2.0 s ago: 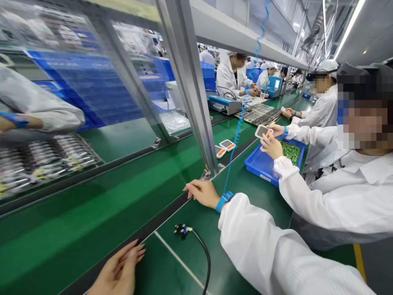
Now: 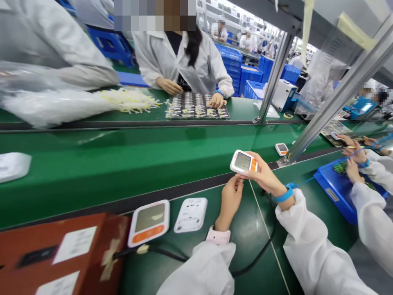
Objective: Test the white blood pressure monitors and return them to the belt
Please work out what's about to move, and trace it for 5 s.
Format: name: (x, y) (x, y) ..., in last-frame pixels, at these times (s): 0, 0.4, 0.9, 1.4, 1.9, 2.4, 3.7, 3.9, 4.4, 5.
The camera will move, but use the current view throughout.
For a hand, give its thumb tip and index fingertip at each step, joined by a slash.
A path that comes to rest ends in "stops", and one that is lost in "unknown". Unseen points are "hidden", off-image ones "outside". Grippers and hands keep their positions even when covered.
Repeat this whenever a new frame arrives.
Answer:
white blood pressure monitor: (244, 162) (239, 171) (240, 172) (239, 174) (250, 171) (336, 172) hidden hidden hidden hidden
white blood pressure monitor: (282, 149) (282, 149) (282, 149) (282, 149) (282, 149) (282, 149) (220, 158) (212, 160) (246, 159) (243, 168)
left hand: (242, 180)/(244, 178) (242, 181)/(244, 177) (243, 181)/(242, 172) (244, 181)/(241, 170) (242, 180)/(243, 175) (242, 179)/(243, 176) (241, 182)/(244, 178) (241, 182)/(244, 181) (241, 180)/(244, 175) (242, 182)/(244, 181)
right hand: (245, 171)/(245, 154) (245, 172)/(238, 160) (246, 173)/(238, 161) (246, 175)/(237, 162) (261, 173)/(258, 155) (336, 176)/(336, 170) (213, 167)/(225, 153) (213, 169)/(216, 165) (255, 164)/(252, 154) (261, 171)/(253, 157)

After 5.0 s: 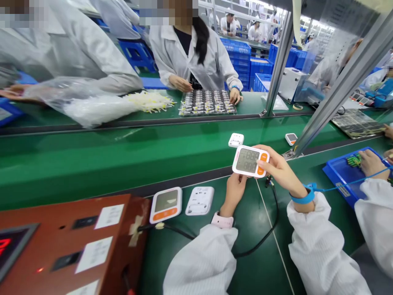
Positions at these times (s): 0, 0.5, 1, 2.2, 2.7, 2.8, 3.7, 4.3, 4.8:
white blood pressure monitor: (251, 161) (246, 165) (241, 168) (277, 162) (345, 171) hidden hidden hidden hidden
white blood pressure monitor: (292, 139) (292, 139) (292, 139) (292, 139) (292, 139) (292, 139) (220, 151) hidden (217, 174)
left hand: (246, 174)/(249, 173) (247, 173)/(247, 167) (246, 173)/(247, 169) (245, 172)/(248, 168) (245, 172)/(248, 168) (245, 172)/(248, 168) (246, 172)/(249, 168) (247, 172)/(247, 166) (247, 172)/(245, 164)
right hand: (257, 162)/(252, 149) (255, 164)/(250, 152) (255, 165)/(249, 152) (294, 160)/(294, 149) (348, 173)/(345, 169) unknown

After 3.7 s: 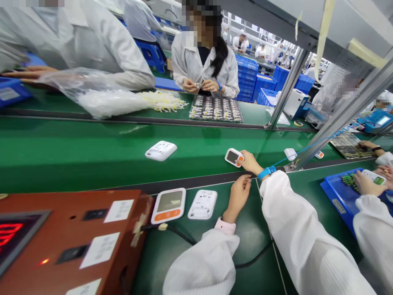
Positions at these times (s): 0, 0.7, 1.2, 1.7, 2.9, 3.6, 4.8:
white blood pressure monitor: (234, 157) (280, 172) (277, 173) (275, 175) (333, 169) (343, 186) hidden
right hand: (236, 161)/(238, 157) (264, 174)/(260, 160) (264, 176)/(258, 162) (264, 176)/(257, 162) (275, 172)/(272, 157) (346, 175)/(349, 182) unknown

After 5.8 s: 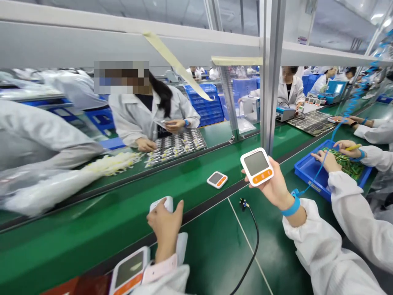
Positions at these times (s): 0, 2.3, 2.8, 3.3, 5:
white blood pressure monitor: (161, 206) (205, 209) hidden hidden (209, 200)
white blood pressure monitor: (217, 179) (217, 179) (189, 189) (165, 198) (319, 164)
white blood pressure monitor: (257, 167) outside stops
left hand: (182, 200)/(168, 199) (218, 202)/(230, 187) unknown

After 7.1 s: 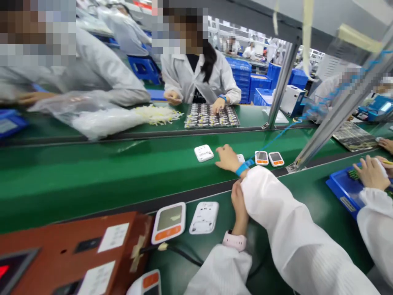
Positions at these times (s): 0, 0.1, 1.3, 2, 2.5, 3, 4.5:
white blood pressure monitor: (240, 159) (235, 162) (209, 154) stops
white blood pressure monitor: (262, 157) (262, 157) (247, 171) (262, 169) (285, 169) (288, 173) hidden
white blood pressure monitor: (276, 158) (276, 158) (276, 158) (276, 158) (236, 166) hidden (246, 174)
left hand: (239, 180)/(243, 179) (239, 180)/(244, 178) (237, 180)/(240, 175) (244, 180)/(242, 175) (246, 174)/(229, 165) unknown
right hand: (224, 160)/(224, 152) (220, 161)/(221, 154) (244, 185)/(234, 163) (268, 174)/(264, 164) (298, 173)/(285, 158) (301, 176)/(287, 161) unknown

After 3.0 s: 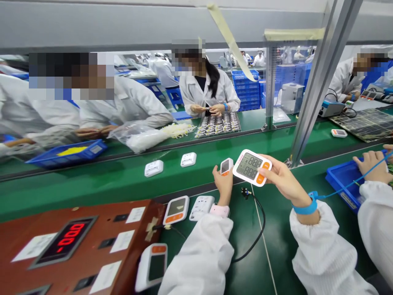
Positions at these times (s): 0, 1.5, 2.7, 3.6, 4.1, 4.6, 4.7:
white blood pressure monitor: hidden (236, 172) (254, 159) (250, 163) (286, 156) (348, 176) (347, 175)

